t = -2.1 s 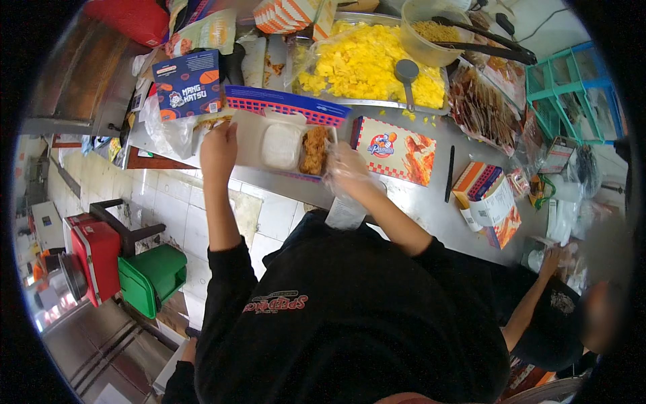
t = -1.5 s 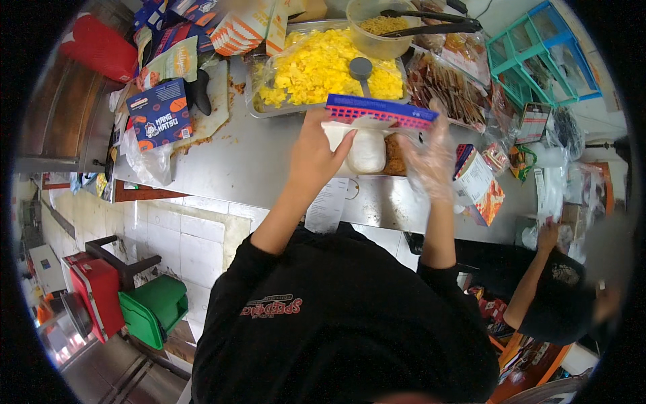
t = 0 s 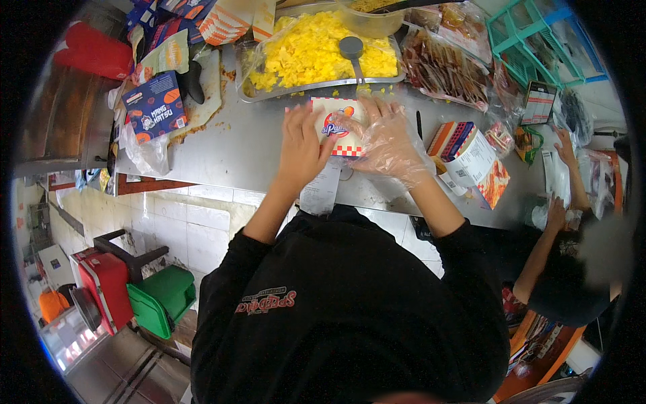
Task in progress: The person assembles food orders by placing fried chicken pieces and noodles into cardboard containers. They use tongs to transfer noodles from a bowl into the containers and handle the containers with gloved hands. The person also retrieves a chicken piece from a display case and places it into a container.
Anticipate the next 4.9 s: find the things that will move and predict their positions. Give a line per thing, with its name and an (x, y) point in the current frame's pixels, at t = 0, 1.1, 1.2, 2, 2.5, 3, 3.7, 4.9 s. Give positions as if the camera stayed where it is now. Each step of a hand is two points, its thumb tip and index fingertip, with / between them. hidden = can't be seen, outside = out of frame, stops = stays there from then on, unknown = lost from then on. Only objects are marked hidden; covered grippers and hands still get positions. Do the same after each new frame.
checkered meal box with rice and fried chicken: (345, 128) (343, 118) (344, 117) (452, 138) (356, 118) (349, 128) (456, 195) (469, 186)
closed checkered meal box: (347, 133) (347, 133) (347, 133) (347, 133) (347, 133) (340, 154) (438, 206) hidden
white paper receipt: (321, 188) (328, 179) (328, 182) (312, 157) (343, 157) (337, 166) (429, 219) (441, 210)
left hand: (329, 138)/(318, 111) (322, 177)/(312, 157) (317, 181)/(299, 164) (293, 156)/(287, 130) (293, 119)/(281, 109) (323, 113)/(314, 121) (446, 180)/(433, 173) unknown
right hand: (355, 163)/(339, 116) (353, 149)/(334, 104) (351, 152)/(341, 98) (455, 144)/(466, 117) (368, 149)/(355, 91) (374, 136)/(390, 122) (481, 207)/(476, 206) (332, 166)/(336, 163)

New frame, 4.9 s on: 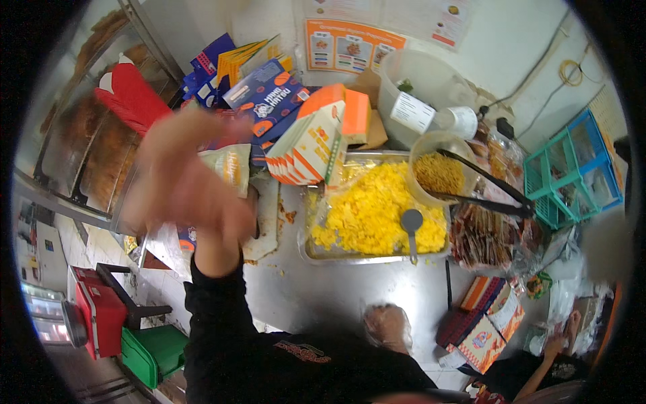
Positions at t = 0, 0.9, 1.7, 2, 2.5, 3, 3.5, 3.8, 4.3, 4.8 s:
yellow and orange folding carton: hidden (264, 49) (359, 284) (366, 295) (409, 334) (358, 307) (408, 301) (417, 298) (414, 309) (416, 304)
yellow and orange folding carton: hidden hidden hidden hidden hidden hidden hidden (238, 58) (234, 62) (238, 71)
left hand: (255, 234)/(189, 159) (238, 51)/(236, 49) (354, 312)/(334, 241) (385, 329)/(346, 250) (392, 370)/(400, 304) (330, 299)/(333, 275) (331, 279)/(337, 256) (241, 76)/(240, 74) (239, 59)/(237, 58) (159, 95)/(150, 75)
right hand: (367, 315)/(371, 313) (372, 318)/(380, 315) (380, 305)/(377, 291) (390, 328)/(394, 310) (393, 326)/(388, 317) (411, 311)/(418, 292) (439, 300)/(443, 292) (440, 297)/(450, 288) (437, 308)/(443, 301) (412, 316)/(428, 302)

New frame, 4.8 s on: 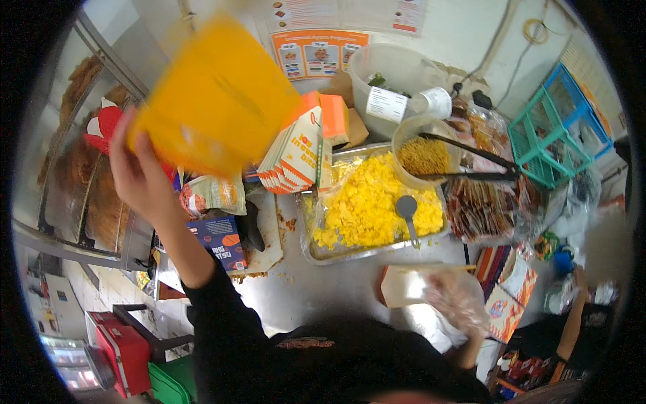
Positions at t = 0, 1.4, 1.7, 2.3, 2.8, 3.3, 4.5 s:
yellow and orange folding carton: (215, 99) (371, 339) (414, 317) (418, 339) (414, 320) (423, 318) (423, 318)
black tongs: (471, 162) (471, 162) (471, 162) (471, 162) (471, 162) (449, 159) (451, 147)
left hand: (149, 134)/(136, 117) (387, 361)/(391, 334) (401, 362)/(407, 355) (372, 330)/(372, 315) (371, 321)/(374, 317) (375, 309)/(370, 298) (341, 289)/(336, 273)
right hand: (422, 297)/(435, 281) (417, 326)/(407, 305) (430, 318)/(431, 306) (454, 329)/(457, 317) (438, 328)/(441, 321) (459, 191)/(473, 162) (469, 145)/(469, 131)

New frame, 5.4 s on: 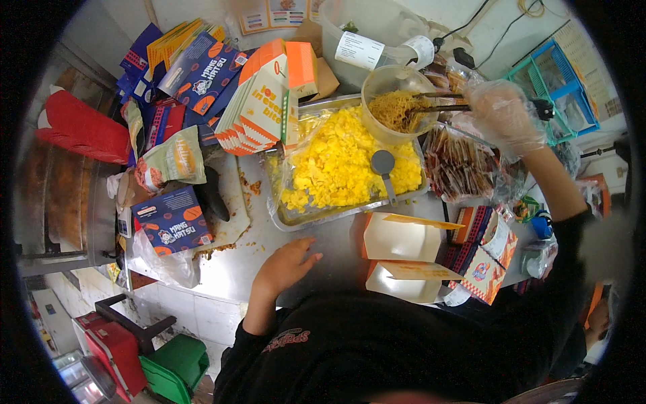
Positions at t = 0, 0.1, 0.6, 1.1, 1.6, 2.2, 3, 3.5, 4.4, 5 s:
black tongs: (451, 102) (458, 97) (467, 101) (489, 82) (478, 81) (488, 53) (417, 99) (468, 61) (429, 79) (418, 90)
left hand: (318, 256)/(311, 240) (319, 257)/(312, 240) (319, 264)/(313, 246) (315, 262)/(308, 242) (311, 267)/(301, 249) (296, 268)/(287, 253) (303, 273)/(294, 256) (331, 279)/(324, 260) (343, 304)/(340, 283) (341, 302)/(337, 283)
right hand: (466, 113)/(478, 97) (477, 111)/(492, 91) (474, 111)/(496, 92) (505, 97)/(519, 83) (488, 99)/(507, 79) (521, 60)/(529, 39) (437, 89)/(439, 76) (493, 67)/(498, 49) (446, 82)/(457, 67) (452, 90)/(459, 66)

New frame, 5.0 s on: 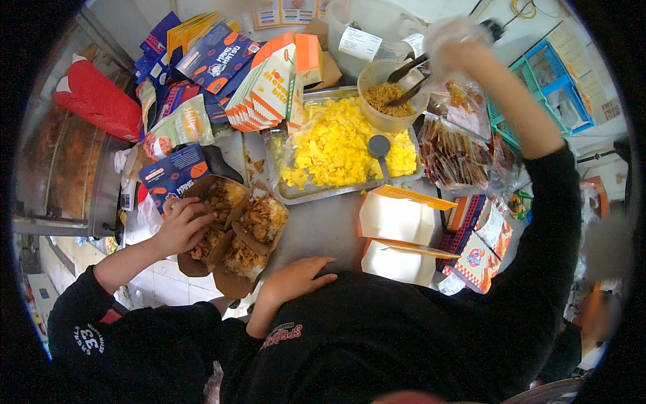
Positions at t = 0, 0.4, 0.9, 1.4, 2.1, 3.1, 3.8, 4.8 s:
black tongs: (412, 79) (429, 67) (412, 81) (438, 55) (429, 93) (518, 188) (507, 186) (384, 221)
clear plastic bowl of noodles: (393, 95) (393, 95) (393, 95) (393, 95) (398, 96) (342, 190) (329, 220) (339, 229)
left hand: (334, 278)/(332, 261) (331, 277)/(328, 262) (329, 263)/(324, 243) (330, 217)/(328, 207) (366, 92)/(363, 96) (294, 176)/(294, 188) (285, 206)/(286, 217) (290, 225)/(290, 229)
right hand: (442, 78)/(449, 58) (453, 64)/(457, 47) (439, 68)/(445, 59) (481, 61)/(487, 51) (443, 95)/(452, 82) (542, 214)/(563, 157) (529, 237)/(545, 186) (439, 218)/(437, 189)

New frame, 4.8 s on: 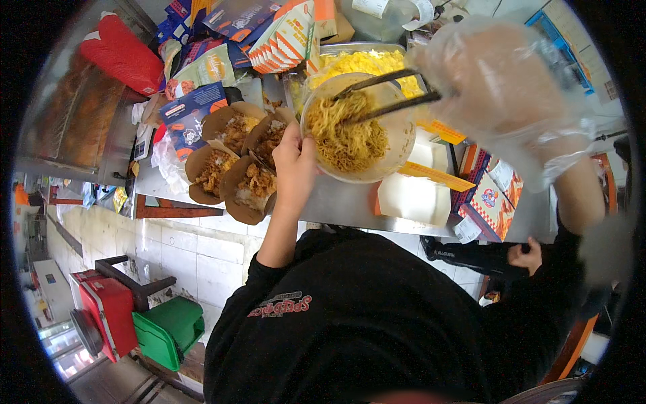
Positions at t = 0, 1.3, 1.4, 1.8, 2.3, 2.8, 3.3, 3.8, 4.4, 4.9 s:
black tongs: (399, 91) (385, 136) (387, 140) (355, 161) (359, 129) (364, 133) (366, 160) (373, 139) (368, 142) (390, 130)
clear plastic bowl of noodles: (357, 128) (342, 156) (342, 156) (341, 156) (344, 155) (343, 156) (347, 160) (350, 152) (343, 157) (344, 157)
left hand: (308, 136)/(308, 142) (315, 173)/(318, 188) (316, 173)/(319, 188) (318, 175)/(323, 188) (319, 176)/(323, 184) (320, 175)/(322, 184) (327, 172)/(327, 176) (324, 169)/(325, 174) (318, 175)/(320, 185) (319, 175)/(321, 186)
right hand: (447, 88)/(439, 57) (417, 124)/(408, 106) (422, 121)/(414, 104) (384, 148)/(376, 138) (395, 118)/(395, 112) (392, 138)/(394, 126) (397, 137)/(402, 137) (396, 119)/(400, 116) (405, 126)/(393, 114) (428, 120)/(404, 98)

